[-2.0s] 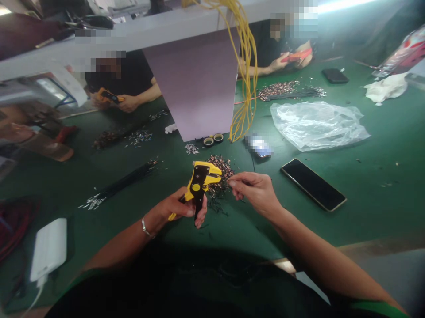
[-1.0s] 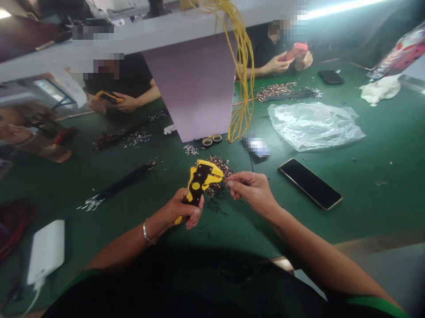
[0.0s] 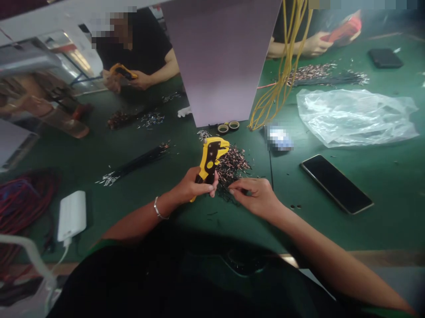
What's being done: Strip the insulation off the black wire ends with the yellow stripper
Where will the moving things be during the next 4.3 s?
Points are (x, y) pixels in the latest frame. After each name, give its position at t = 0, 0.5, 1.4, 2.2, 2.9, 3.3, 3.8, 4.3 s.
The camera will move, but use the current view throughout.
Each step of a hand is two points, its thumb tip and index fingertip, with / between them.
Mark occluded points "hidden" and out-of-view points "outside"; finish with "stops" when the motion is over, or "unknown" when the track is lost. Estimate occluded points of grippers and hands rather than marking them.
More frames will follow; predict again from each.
yellow and black wire stripper: (209, 164) (208, 164) (219, 174) stops
short black wire piece: (228, 187) (231, 187) (239, 176) (233, 181) (232, 182) (233, 177) (235, 178) (233, 182)
left hand: (217, 189)/(217, 181) (213, 188)/(213, 180) (219, 204)/(228, 189) (221, 202)/(225, 194) (223, 196)/(216, 194) (221, 197)/(221, 189) (219, 197)/(226, 184) (219, 197)/(225, 186)
right hand: (233, 190)/(227, 195) (236, 188)/(232, 196) (245, 178)/(239, 185) (240, 183)/(236, 194) (237, 183)/(232, 191) (236, 179)/(233, 184) (239, 180)/(236, 184) (237, 183)/(234, 189)

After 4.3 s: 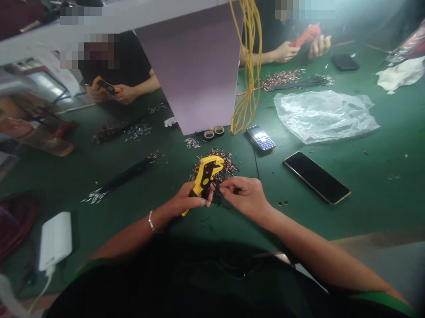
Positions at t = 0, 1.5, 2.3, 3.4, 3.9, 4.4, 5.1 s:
short black wire piece: (219, 186) (227, 174) (225, 177) (226, 176) stops
left hand: (207, 203)/(213, 192) (189, 206)/(207, 199) (191, 213)/(208, 206) (190, 212)/(207, 204) (190, 213)/(207, 204) (193, 213)/(206, 205) (203, 209)/(206, 205)
right hand: (223, 188)/(221, 194) (231, 177)/(228, 177) stops

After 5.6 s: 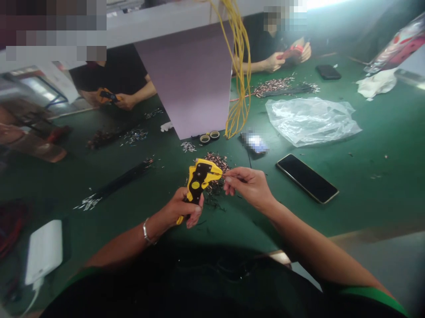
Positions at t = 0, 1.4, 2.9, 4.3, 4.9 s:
yellow and black wire stripper: (197, 184) (196, 176) (206, 186) stops
short black wire piece: (223, 176) (213, 196) (220, 188) (217, 191) (215, 191)
left hand: (202, 210)/(201, 206) (203, 201)/(204, 191) (209, 212)/(213, 200) (211, 209)/(209, 206) (212, 208)/(206, 206)
right hand: (227, 180)/(225, 180) (220, 200)/(214, 206) (224, 189)/(225, 197) (221, 193)/(222, 200) (217, 193)/(222, 199)

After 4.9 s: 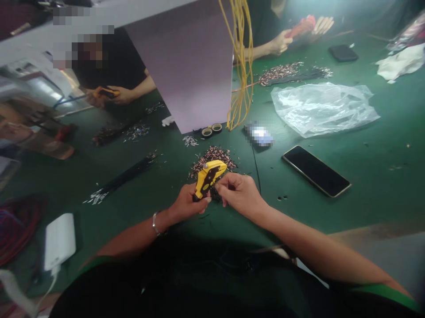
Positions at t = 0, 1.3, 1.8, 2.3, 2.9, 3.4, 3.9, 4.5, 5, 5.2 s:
yellow and black wire stripper: (207, 180) (196, 174) (199, 176) (199, 178) (197, 179) (199, 180) (199, 180) (199, 181) (198, 178) (188, 170)
short black wire piece: (216, 185) (225, 170) stops
left hand: (212, 202)/(207, 200) (192, 202)/(208, 190) (189, 214)/(215, 187) (191, 212)/(213, 189) (188, 214)/(208, 199) (189, 214)/(208, 200) (193, 212)/(207, 201) (202, 209)/(205, 204) (200, 208)/(204, 202) (196, 199)/(203, 190)
right hand: (218, 187)/(222, 193) (226, 169)/(230, 169) stops

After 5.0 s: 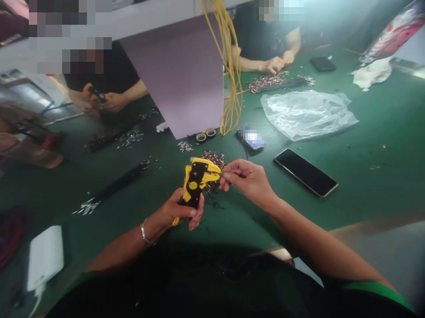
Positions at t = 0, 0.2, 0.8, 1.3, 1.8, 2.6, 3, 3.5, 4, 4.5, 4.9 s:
yellow and black wire stripper: (195, 184) (184, 176) (189, 175) (187, 176) (191, 181) (200, 186) stops
short black wire piece: (220, 174) (219, 176) (208, 195) (206, 197) (217, 183) (212, 186) stops
left hand: (197, 214)/(201, 207) (193, 205)/(199, 195) (201, 199)/(201, 189) (200, 200)/(200, 193) (198, 211)/(206, 195) (210, 215)/(214, 209) (209, 216)/(211, 209) (209, 216)/(209, 209) (210, 213)/(210, 208) (211, 213)/(211, 210) (212, 210)/(210, 209)
right hand: (223, 175)/(227, 175) (222, 177)/(226, 177) (213, 197)/(211, 199) (209, 199)/(207, 201) (217, 184)/(219, 187) (215, 187)/(219, 196) (213, 189)/(218, 198) (210, 188)/(216, 197) stops

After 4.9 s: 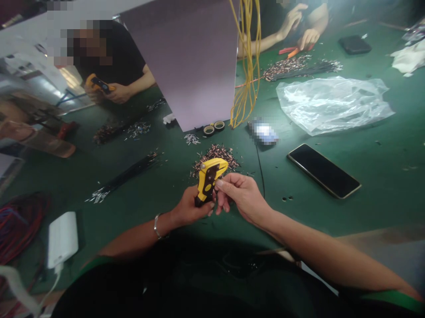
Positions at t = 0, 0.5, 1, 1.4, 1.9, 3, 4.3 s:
yellow and black wire stripper: (208, 182) (207, 180) (205, 177) (206, 182) (207, 185) (206, 180) (177, 160)
short black wire piece: (216, 182) (215, 181) (220, 179) (220, 169) (200, 140) hidden hidden
long black wire: (260, 167) (260, 167) (260, 167) (260, 167) (260, 167) (262, 175) (247, 188)
left hand: (218, 206)/(215, 205) (217, 204)/(211, 201) (210, 202)/(215, 191) (210, 202)/(218, 196) (210, 202)/(219, 197) (209, 201)/(218, 191) (184, 175)/(192, 167)
right hand: (215, 181)/(222, 193) (216, 182)/(222, 191) (220, 178)/(225, 181) (220, 167)/(225, 168) (200, 141)/(198, 140) (259, 170)/(262, 171) (251, 168)/(248, 165)

